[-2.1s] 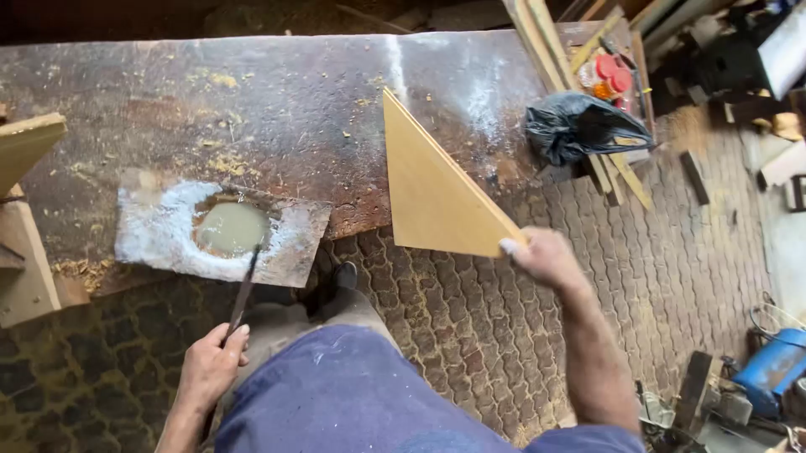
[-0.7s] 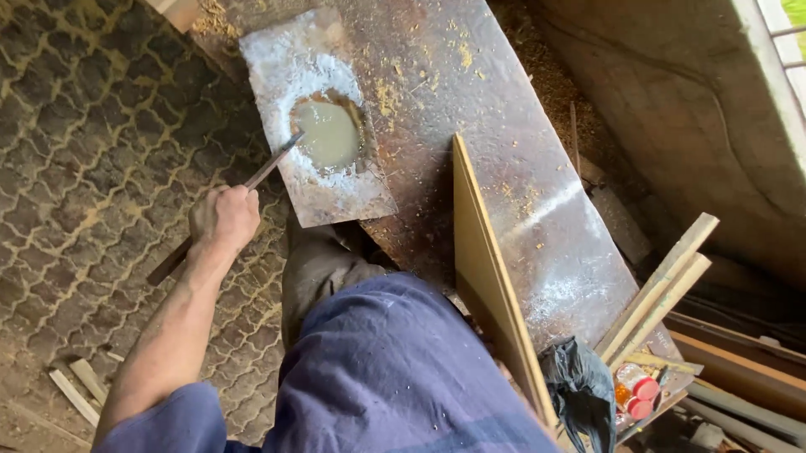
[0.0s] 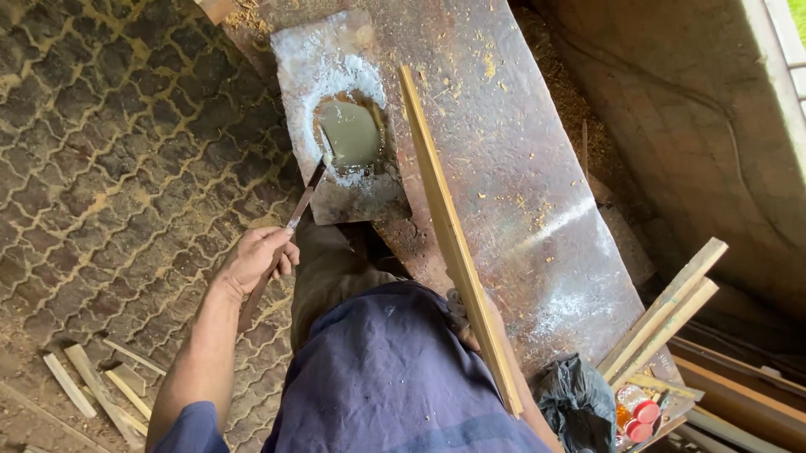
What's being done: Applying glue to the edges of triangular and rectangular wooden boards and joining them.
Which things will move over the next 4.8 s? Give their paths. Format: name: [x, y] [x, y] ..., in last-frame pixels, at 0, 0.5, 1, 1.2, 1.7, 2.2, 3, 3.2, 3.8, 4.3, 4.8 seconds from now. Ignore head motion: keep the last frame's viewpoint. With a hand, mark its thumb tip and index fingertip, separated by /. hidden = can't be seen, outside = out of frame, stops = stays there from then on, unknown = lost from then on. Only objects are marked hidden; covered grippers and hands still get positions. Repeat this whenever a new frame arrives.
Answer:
triangular wooden board: [455, 242] [429, 233] [428, 234] [434, 237] [435, 226] [466, 204] [460, 179] [458, 175] [453, 173] [450, 172] [446, 174]
long thin glue spreader: [285, 239] [321, 246] [328, 215] [321, 194] [290, 176] [260, 206] [293, 242] [290, 238] [292, 211] [355, 211] [301, 143]
left hand: [287, 230]/[295, 241] [322, 244]/[324, 262] [333, 217]/[324, 240] [326, 201]/[312, 220] [313, 169]/[299, 188] [281, 192]/[275, 209] [297, 223]/[304, 237] [292, 226]/[299, 241] [295, 204]/[300, 219] [362, 215]/[353, 237] [305, 149]/[293, 174]
right hand: [476, 288]/[453, 276] [461, 273]/[442, 274] [465, 275]/[446, 278] [469, 275]/[449, 277] [464, 294]/[460, 280] [489, 258]/[488, 251] [487, 245]/[480, 236] [487, 242]/[481, 232] [481, 229]/[481, 223] [482, 230]/[483, 204] [479, 232]/[483, 203]

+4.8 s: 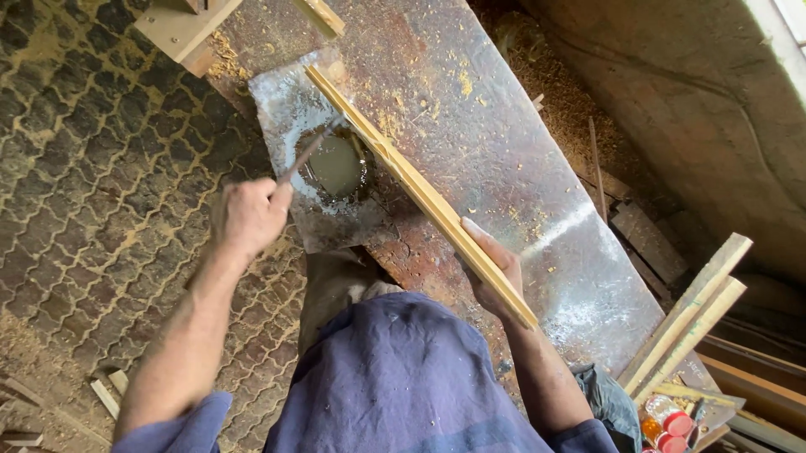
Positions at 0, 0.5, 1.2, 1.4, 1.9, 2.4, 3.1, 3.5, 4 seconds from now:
long thin glue spreader: [281, 184] [219, 121] [257, 254] [270, 249] [297, 248] [327, 279] [323, 330] [266, 245] [266, 223]
left hand: [285, 189]/[276, 213] [248, 108]/[230, 124] [303, 237]/[277, 255] [287, 245]/[276, 271] [302, 253]/[299, 265] [330, 278]/[327, 301] [357, 323]/[334, 333] [308, 234]/[284, 244] [277, 226]/[268, 245]

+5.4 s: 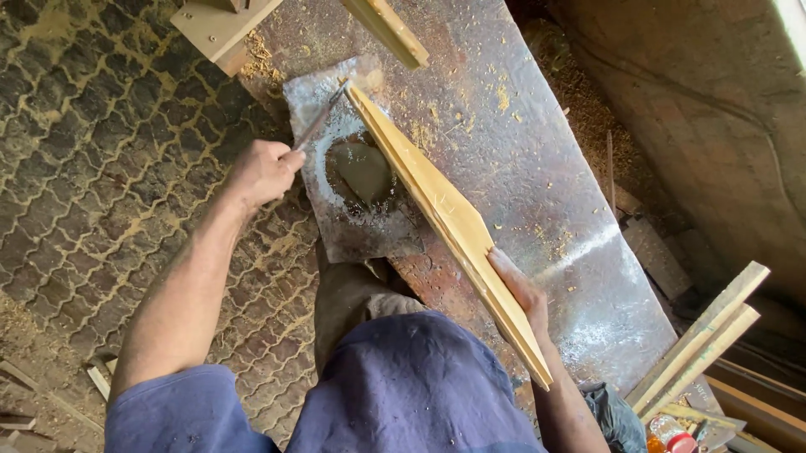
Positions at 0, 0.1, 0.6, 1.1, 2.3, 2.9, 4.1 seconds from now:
triangular wooden board: [456, 226] [454, 224] [458, 224] [465, 227] [478, 224] [498, 230] [517, 224]
long thin glue spreader: [290, 157] [286, 146] [248, 123] [319, 96] [434, 321] [442, 380] [465, 402]
left hand: [301, 156]/[299, 176] [295, 147]/[286, 168] [277, 116]/[252, 126] [298, 105]/[289, 111] [442, 330]/[407, 367] [450, 393]/[423, 401] [466, 416]/outside
right hand: [491, 285]/[494, 254] [491, 284]/[494, 255] [493, 284]/[494, 254] [495, 281]/[495, 249] [488, 277]/[499, 245] [505, 301]/[515, 265] [505, 295]/[516, 268]

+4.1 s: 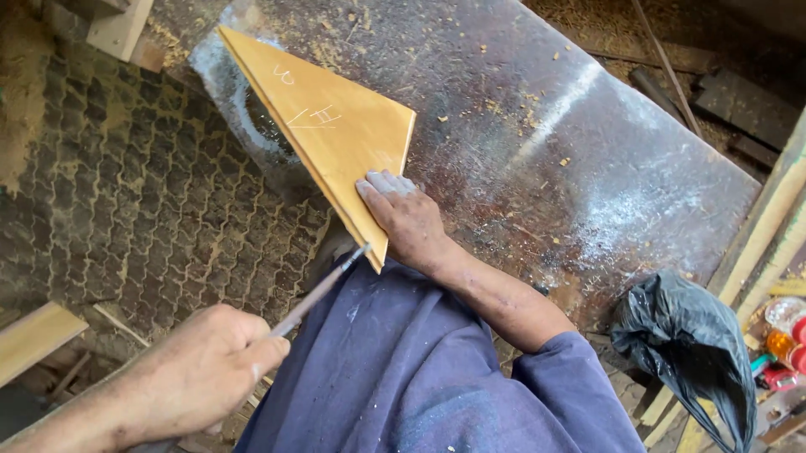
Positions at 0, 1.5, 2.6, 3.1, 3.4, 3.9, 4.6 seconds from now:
triangular wooden board: [338, 135] [302, 146] [382, 144] [378, 144] [383, 142] [406, 178] [400, 179]
long thin glue spreader: [272, 335] [226, 177] [249, 232] [283, 237] [292, 240] [286, 206] [296, 205]
left hand: [274, 348]/[241, 390] [227, 163]/[232, 179] [251, 227]/[258, 241] [284, 234]/[293, 250] [293, 218]/[303, 229] [283, 187]/[293, 200] [305, 184]/[301, 208]
right hand: [372, 215]/[362, 181] [369, 201]/[360, 162] [457, 188]/[460, 165] [449, 191]/[455, 173] [454, 193]/[463, 171] [488, 230]/[486, 210] [479, 227]/[482, 206]

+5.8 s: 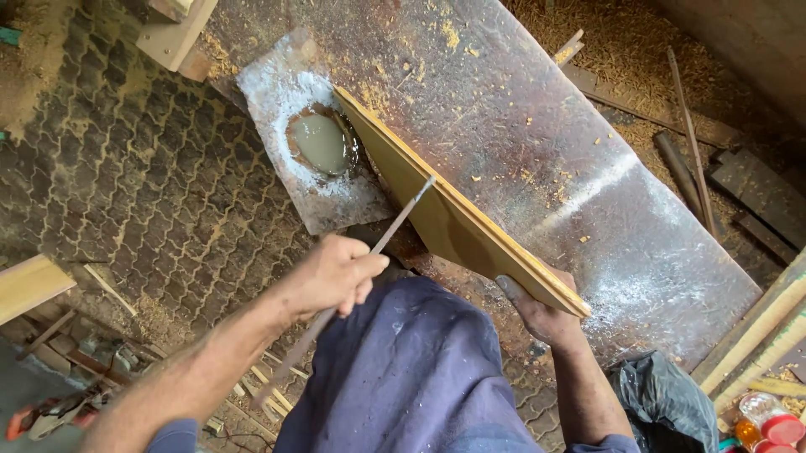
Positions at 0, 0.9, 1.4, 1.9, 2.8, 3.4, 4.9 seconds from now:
triangular wooden board: [453, 216] [443, 213] [463, 197] [460, 190] [451, 188] [437, 201] [442, 202]
long thin glue spreader: [349, 284] [351, 264] [287, 233] [314, 247] [376, 219] [384, 236] [407, 340]
left hand: [381, 256]/[371, 281] [376, 262]/[363, 274] [296, 223]/[292, 244] [324, 241]/[320, 261] [374, 205]/[386, 211] [394, 234]/[376, 254] [426, 355]/[394, 369]
right hand: [500, 279]/[504, 263] [511, 280]/[511, 264] [522, 267]/[531, 253] [522, 259]/[531, 242] [512, 263]/[520, 247] [481, 270]/[485, 258] [468, 271]/[476, 269]

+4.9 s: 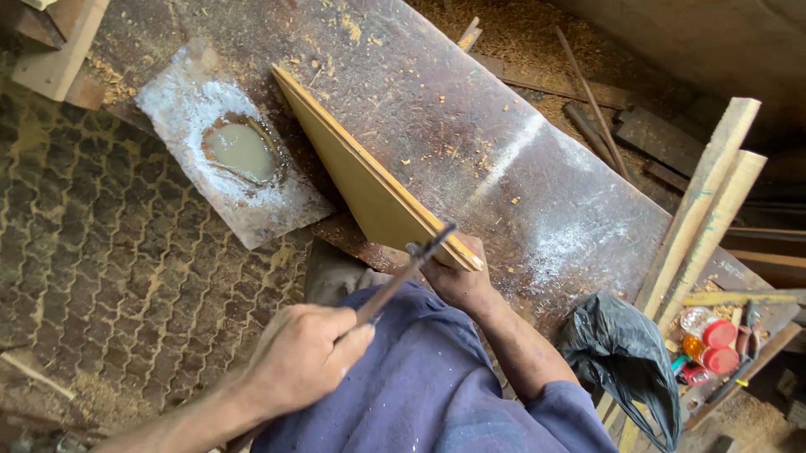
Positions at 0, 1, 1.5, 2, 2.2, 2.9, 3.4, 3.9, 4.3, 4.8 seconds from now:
triangular wooden board: [374, 189] [407, 162] [379, 159] [385, 176] [389, 175] [393, 167] [387, 168] [397, 171] [393, 163] [402, 170]
long thin glue spreader: [350, 327] [288, 234] [306, 243] [376, 312] [373, 349] [376, 360] [371, 337] [338, 304] [327, 310] [303, 286]
left hand: [371, 339]/[340, 359] [302, 230]/[304, 247] [306, 232]/[315, 251] [391, 315]/[372, 338] [389, 350]/[362, 368] [391, 364]/[365, 413] [388, 343]/[364, 361] [344, 317]/[333, 328] [341, 324]/[319, 340] [312, 297]/[264, 324]
right hand: [412, 253]/[420, 250] [462, 229]/[467, 217] [425, 233]/[434, 222] [420, 242]/[422, 224] [422, 239]/[424, 211] [412, 232]/[419, 196] [409, 234]/[414, 201] [415, 239]/[423, 213] [417, 237]/[424, 207] [414, 256]/[422, 205]

